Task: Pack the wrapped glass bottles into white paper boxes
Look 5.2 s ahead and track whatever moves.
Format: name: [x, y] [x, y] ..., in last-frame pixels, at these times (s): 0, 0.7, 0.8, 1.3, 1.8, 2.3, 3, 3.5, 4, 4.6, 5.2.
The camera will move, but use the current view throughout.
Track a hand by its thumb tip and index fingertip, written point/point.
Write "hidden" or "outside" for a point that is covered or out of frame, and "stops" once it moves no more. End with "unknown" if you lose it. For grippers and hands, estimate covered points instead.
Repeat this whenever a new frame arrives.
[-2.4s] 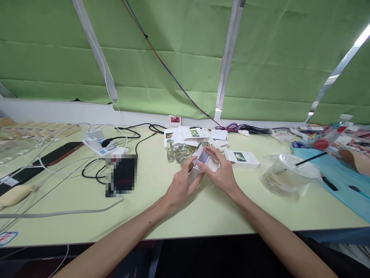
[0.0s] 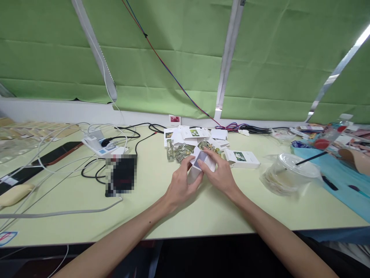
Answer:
white paper box with yellow flower picture: [199, 163] [197, 163] [198, 163] [198, 162] [197, 162] [196, 160] [190, 157] [196, 141] [236, 148] [236, 151] [245, 152]
left hand: [200, 173]/[196, 158] [198, 172]/[194, 156] [198, 172]/[194, 156] [197, 170]/[194, 154] [196, 169]/[192, 154] [195, 166]/[186, 154] [191, 162]/[179, 151] [196, 170]/[183, 149] [197, 174]/[192, 160] [198, 175]/[195, 161] [202, 186]/[205, 188]
right hand: [199, 162]/[201, 152] [212, 153]/[210, 146] [216, 151]/[212, 146] [215, 151]/[210, 149] [210, 154]/[210, 146] [199, 167]/[210, 141] [190, 177]/[203, 142] [201, 159]/[214, 126] [244, 160]/[232, 134] [245, 164]/[231, 140] [209, 146]/[202, 129]

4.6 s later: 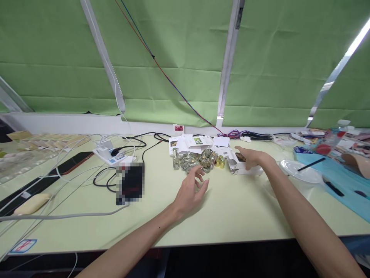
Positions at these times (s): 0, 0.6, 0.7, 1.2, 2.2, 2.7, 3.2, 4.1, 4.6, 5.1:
white paper box with yellow flower picture: [239, 158] [246, 161] stops
white paper box with green and white flower picture: [199, 141] [199, 141] [199, 141] [198, 141] [192, 129] [204, 148] [215, 159] [212, 163] [210, 163] [206, 160]
left hand: [206, 181]/[204, 168] [210, 191]/[213, 193] [209, 190]/[212, 192] [207, 187]/[210, 189] [207, 187]/[209, 189] [206, 180]/[205, 181] [214, 185]/[204, 174] [209, 180]/[208, 163] [207, 176]/[206, 162] [202, 171]/[199, 157]
right hand: [249, 170]/[234, 148] [215, 154]/[208, 139] [209, 148]/[203, 137] [204, 149]/[194, 136] [196, 142]/[192, 121] [200, 157]/[212, 127] [208, 166]/[223, 140] [218, 157]/[217, 151] [217, 156]/[215, 151] [219, 161]/[211, 154]

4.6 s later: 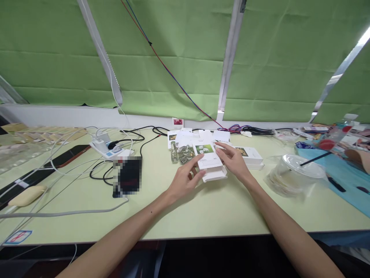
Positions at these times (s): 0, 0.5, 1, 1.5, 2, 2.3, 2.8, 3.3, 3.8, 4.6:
white paper box with green and white flower picture: [208, 156] [203, 152] [203, 151] [203, 152] [203, 151] [204, 151] [202, 148] stops
left hand: [205, 170]/[203, 156] [199, 164]/[196, 150] [201, 165]/[197, 149] [201, 166]/[197, 149] [198, 163]/[198, 151] [198, 162]/[200, 154] [196, 162]/[198, 152] [196, 162]/[200, 152] [197, 162]/[200, 151] [205, 169]/[200, 150]
right hand: [215, 149]/[213, 144] [217, 153]/[209, 146] [214, 160]/[210, 150] [212, 161]/[210, 152] [211, 162]/[211, 154] [211, 163]/[212, 154] [211, 162]/[209, 150] stops

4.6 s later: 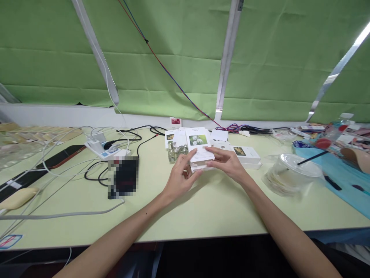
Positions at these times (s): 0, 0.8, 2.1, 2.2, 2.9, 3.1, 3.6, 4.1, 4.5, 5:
left hand: [201, 169]/[196, 150] [199, 165]/[196, 151] [200, 166]/[197, 151] [200, 166]/[197, 152] [199, 166]/[197, 151] [199, 166]/[198, 151] [199, 166]/[197, 151] [201, 167]/[198, 152] [198, 165]/[199, 152] [196, 164]/[197, 153]

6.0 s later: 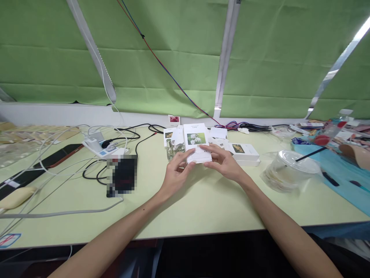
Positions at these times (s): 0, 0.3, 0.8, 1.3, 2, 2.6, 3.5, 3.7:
left hand: [194, 162]/[195, 151] [194, 161]/[195, 151] [194, 161]/[195, 151] [194, 161]/[195, 151] [194, 162]/[194, 151] [194, 161]/[194, 151] [192, 160]/[189, 145] [195, 161]/[185, 143]
right hand: [204, 164]/[199, 146] [204, 163]/[199, 146] [204, 162]/[199, 147] [204, 162]/[199, 146] [204, 161]/[199, 147] [204, 161]/[199, 147] [207, 154]/[207, 135] [209, 151]/[213, 132]

